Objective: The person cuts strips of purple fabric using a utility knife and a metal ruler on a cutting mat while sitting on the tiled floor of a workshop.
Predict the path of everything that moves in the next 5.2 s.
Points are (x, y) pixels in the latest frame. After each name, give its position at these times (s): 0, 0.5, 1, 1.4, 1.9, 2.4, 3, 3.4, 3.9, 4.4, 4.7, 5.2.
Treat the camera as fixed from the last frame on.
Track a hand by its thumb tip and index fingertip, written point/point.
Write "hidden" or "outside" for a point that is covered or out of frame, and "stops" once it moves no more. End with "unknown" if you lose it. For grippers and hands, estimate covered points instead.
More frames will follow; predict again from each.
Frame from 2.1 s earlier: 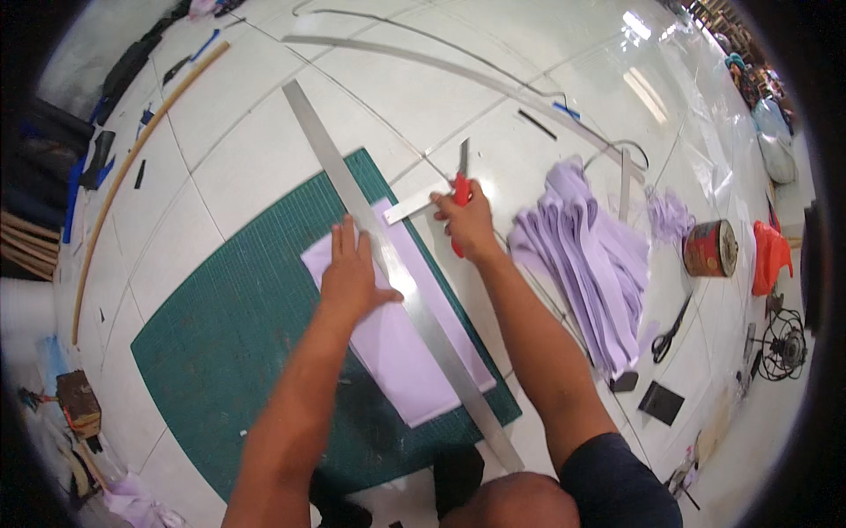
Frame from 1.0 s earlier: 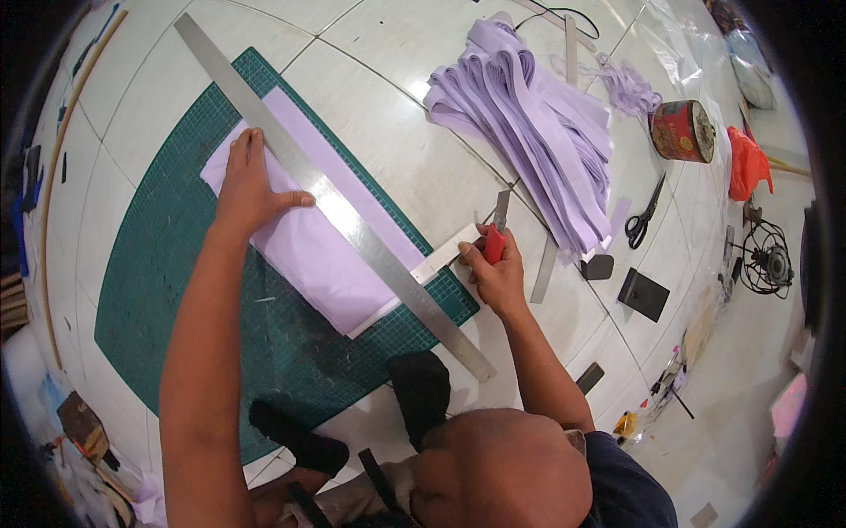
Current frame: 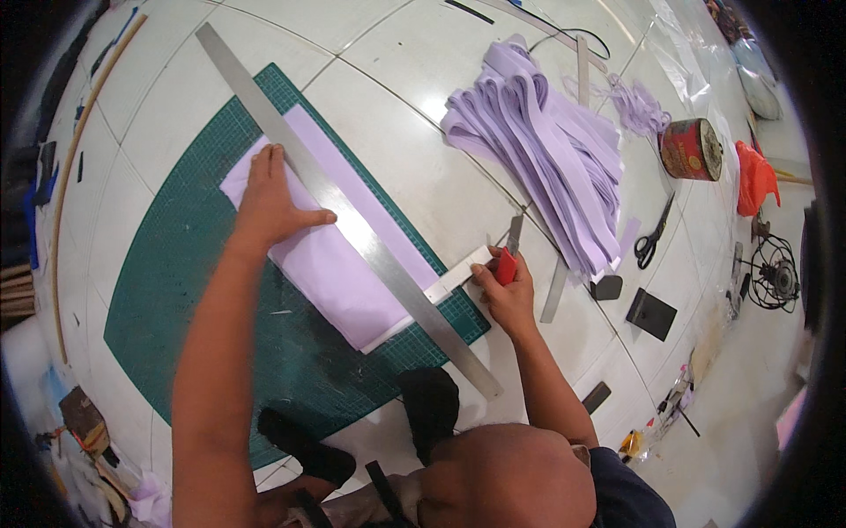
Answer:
red utility knife: (508, 263) (513, 262) (556, 307) (589, 326) (607, 329) (608, 329) (604, 322) (582, 332) (397, 190) (315, 140) (309, 140) (387, 231)
long metal ruler: (348, 216) (358, 215) (356, 239) (359, 243) (360, 244) (360, 244) (361, 242) (362, 227) (344, 198) (334, 194) (338, 198) (345, 205)
short white measuring strip: (457, 275) (464, 274) (489, 248) stops
left hand: (324, 218)/(274, 146) (334, 215)/(283, 141) (315, 220)/(286, 150) (332, 238)/(282, 156) (334, 245)/(285, 156) (335, 243)/(285, 154) (336, 242)/(285, 156) (352, 239)/(297, 155) (359, 246)/(301, 161) (358, 246)/(307, 163) unknown
right hand: (475, 267)/(488, 252) (483, 266)/(495, 251) (561, 304)/(552, 296) (591, 322)/(579, 328) (612, 320)/(598, 330) (611, 320)/(600, 331) (596, 327)/(608, 315) (571, 338)/(583, 318) (395, 225)/(407, 190) (314, 164)/(334, 155) (306, 161)/(328, 154) (393, 262)/(409, 246)

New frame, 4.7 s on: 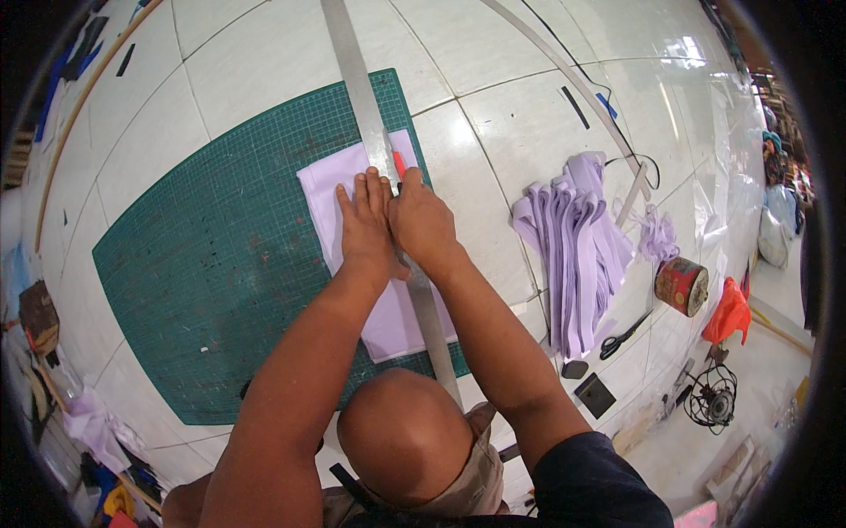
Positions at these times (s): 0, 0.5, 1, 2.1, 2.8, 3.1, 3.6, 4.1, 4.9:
red utility knife: (399, 166) (430, 270) (461, 380) (400, 162) (464, 389) (459, 313) (395, 167) (402, 172) (474, 337)
long metal ruler: (399, 226) (404, 235) (409, 243) (395, 216) (400, 230) (402, 236) (387, 219) (395, 221) (401, 234)
right hand: (391, 187)/(410, 185) (426, 298)/(443, 289) (461, 402)/(467, 394) (395, 191)/(412, 188) (464, 411)/(471, 401) (452, 341)/(465, 321) (389, 187)/(408, 191) (398, 199)/(414, 196) (468, 363)/(478, 347)

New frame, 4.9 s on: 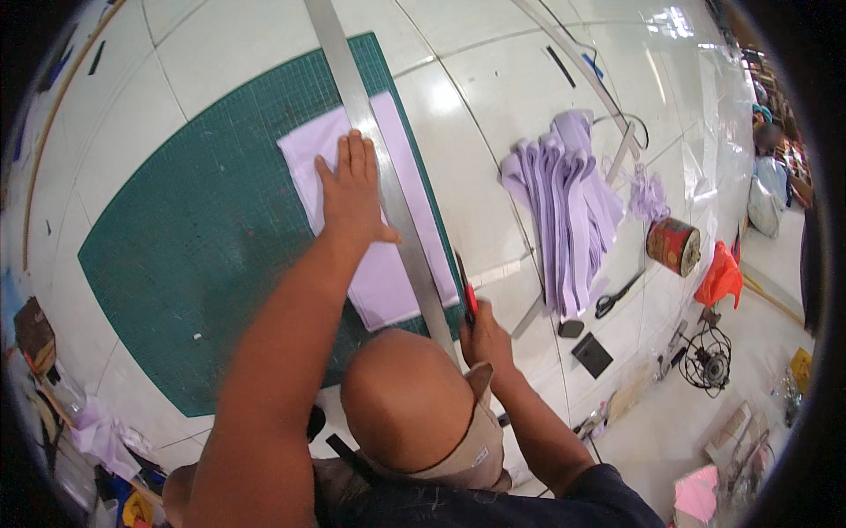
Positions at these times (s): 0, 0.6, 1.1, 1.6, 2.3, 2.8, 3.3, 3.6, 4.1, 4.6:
red utility knife: (469, 298) (383, 131) (392, 136) (458, 342) (536, 239) (475, 223) (538, 282) (594, 296) (521, 307) (442, 325)
long metal ruler: (390, 195) (378, 183) (390, 187) (394, 195) (401, 206) stops
purple fabric strip: hidden hidden hidden hidden (423, 203) (424, 206) (536, 208) (586, 230) (571, 237) hidden
right hand: (465, 325)/(474, 308) (381, 163)/(396, 157) (398, 173)/(409, 162) (462, 370)/(467, 360) (510, 242)/(520, 241) (442, 232)/(465, 216) (497, 278)/(541, 268) (567, 294)/(590, 296) (501, 310)/(512, 308) (428, 339)/(449, 335)

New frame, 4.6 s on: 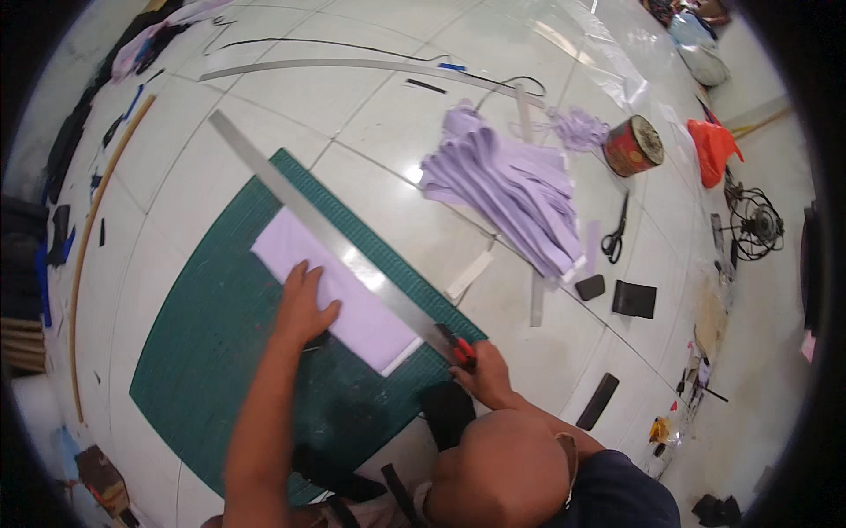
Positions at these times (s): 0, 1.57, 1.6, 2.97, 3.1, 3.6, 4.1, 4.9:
red utility knife: (461, 351) (503, 258) (506, 257) (479, 283) (479, 281) (378, 164) (351, 156) (352, 160)
long metal ruler: (357, 264) (352, 282) (351, 282) (353, 285) (352, 285) (336, 264) (320, 248) (314, 245)
short white measuring strip: (469, 275) (467, 279) (467, 279) (439, 308) (437, 307) (326, 197) (309, 190) (308, 191)
left hand: (335, 304)/(317, 268) (351, 300)/(308, 246) (351, 300)/(307, 246) (351, 298)/(306, 248) (348, 297)/(306, 248) (329, 276)/(292, 227) (334, 277)/(298, 230) (336, 281)/(298, 231)
right hand: (455, 371)/(472, 356) (479, 272)/(494, 263) (481, 272)/(495, 262) (453, 296)/(465, 286) (455, 294)/(465, 284) (351, 177)/(362, 175) (331, 174)/(344, 172) (332, 176)/(344, 174)

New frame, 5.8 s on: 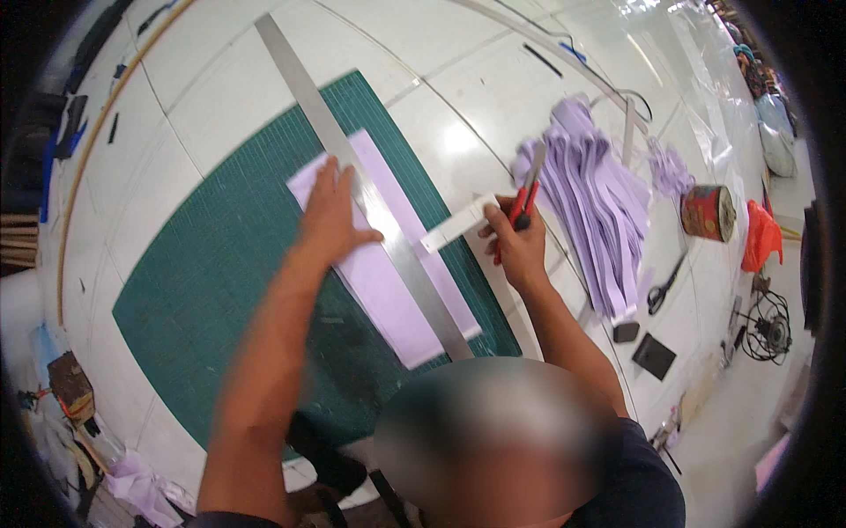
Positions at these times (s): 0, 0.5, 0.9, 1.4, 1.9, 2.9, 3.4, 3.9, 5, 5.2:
red utility knife: (525, 201) (545, 300) (540, 298) (571, 295) (474, 223) (376, 170) (441, 285) (500, 383) (375, 167) (372, 168)
long metal ruler: (375, 213) (392, 229) (391, 233) (391, 224) (391, 231) (381, 220) (394, 232) (396, 238) (378, 214) (383, 220)
short white measuring strip: (459, 223) (494, 316) (491, 314) (525, 303) (547, 297) stops
left hand: (371, 237)/(345, 167) (375, 234)/(348, 161) (374, 234)/(345, 161) (376, 231)/(352, 168) (400, 269)/(358, 186) (407, 276)/(372, 192) (402, 275)/(360, 191) (400, 278)/(358, 191) (407, 278)/(369, 191) unknown
right hand: (489, 205)/(497, 200) (516, 303)/(522, 295) (512, 303)/(520, 294) (547, 294)/(551, 292) (462, 242)/(472, 233) (370, 190)/(392, 188) (440, 309)/(457, 300) (498, 401)/(510, 391) (368, 187)/(389, 188) (365, 188)/(387, 185)

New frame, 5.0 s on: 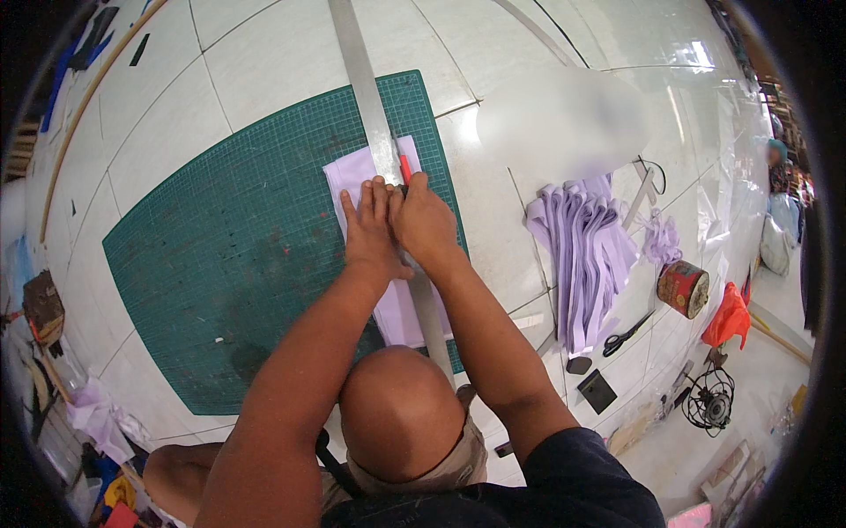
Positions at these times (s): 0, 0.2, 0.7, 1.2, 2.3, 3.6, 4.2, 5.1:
red utility knife: (406, 170) (403, 171) (440, 311) (468, 360) (421, 231) (403, 171) (429, 268) (410, 188)
long metal ruler: (395, 211) (398, 218) (405, 236) (403, 231) (403, 222) (396, 212) (405, 226) (397, 215)
right hand: (395, 189)/(413, 192) (392, 188)/(412, 189) (431, 332)/(449, 324) (457, 378)/(473, 373) (413, 257)/(431, 249) (394, 193)/(412, 194) (429, 295)/(440, 286) (405, 212)/(421, 212)

